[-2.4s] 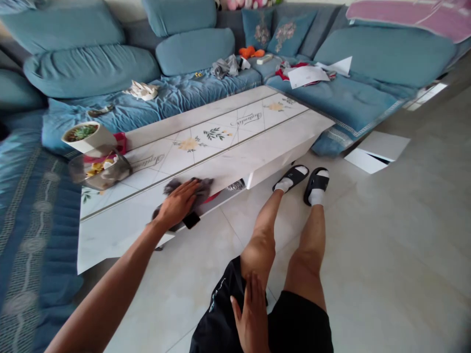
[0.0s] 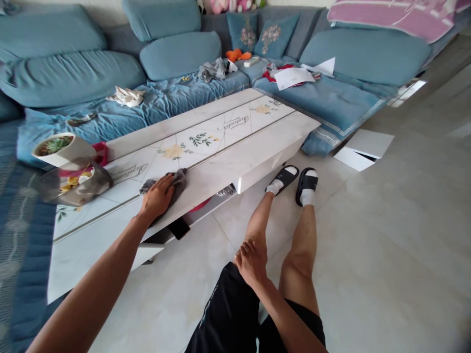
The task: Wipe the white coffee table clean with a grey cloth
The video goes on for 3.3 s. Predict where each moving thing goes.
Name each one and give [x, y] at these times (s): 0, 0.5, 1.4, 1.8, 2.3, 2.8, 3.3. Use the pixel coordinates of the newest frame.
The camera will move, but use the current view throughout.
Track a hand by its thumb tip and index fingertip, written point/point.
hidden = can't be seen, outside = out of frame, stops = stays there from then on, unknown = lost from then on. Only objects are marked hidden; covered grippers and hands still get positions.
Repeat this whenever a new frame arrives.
grey cloth: [165, 187] [180, 186] [153, 189] [189, 178] [182, 175] [159, 171] [159, 182]
left hand: [172, 187]/[175, 177] [185, 187]/[189, 177] [160, 189]/[163, 177] [193, 180]/[197, 170] [190, 176]/[193, 167] [165, 169]/[163, 163] [171, 179]/[168, 171]
right hand: [238, 255]/[238, 247] [245, 268]/[264, 252] [248, 250]/[260, 239] [251, 252]/[259, 244] [247, 250]/[257, 241] [289, 266]/[294, 257] [290, 264]/[296, 259]

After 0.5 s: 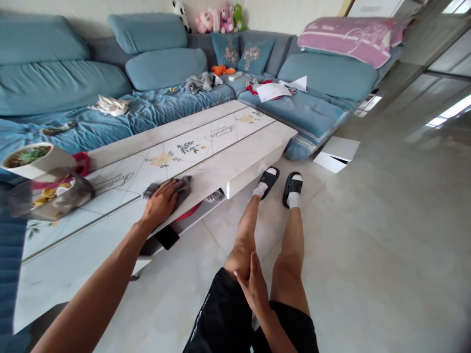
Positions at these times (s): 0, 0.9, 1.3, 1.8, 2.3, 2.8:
grey cloth: [169, 192] [140, 196] [177, 184] [171, 181] [146, 178] [146, 190]
left hand: [174, 193]/[178, 183] [148, 196]/[151, 184] [182, 186]/[186, 176] [179, 182]/[181, 173] [153, 176]/[150, 170] [159, 185]/[156, 178]
right hand: [237, 271]/[254, 253] [239, 252]/[250, 241] [242, 254]/[250, 246] [238, 253]/[248, 244] [279, 264]/[283, 255] [280, 263]/[285, 258]

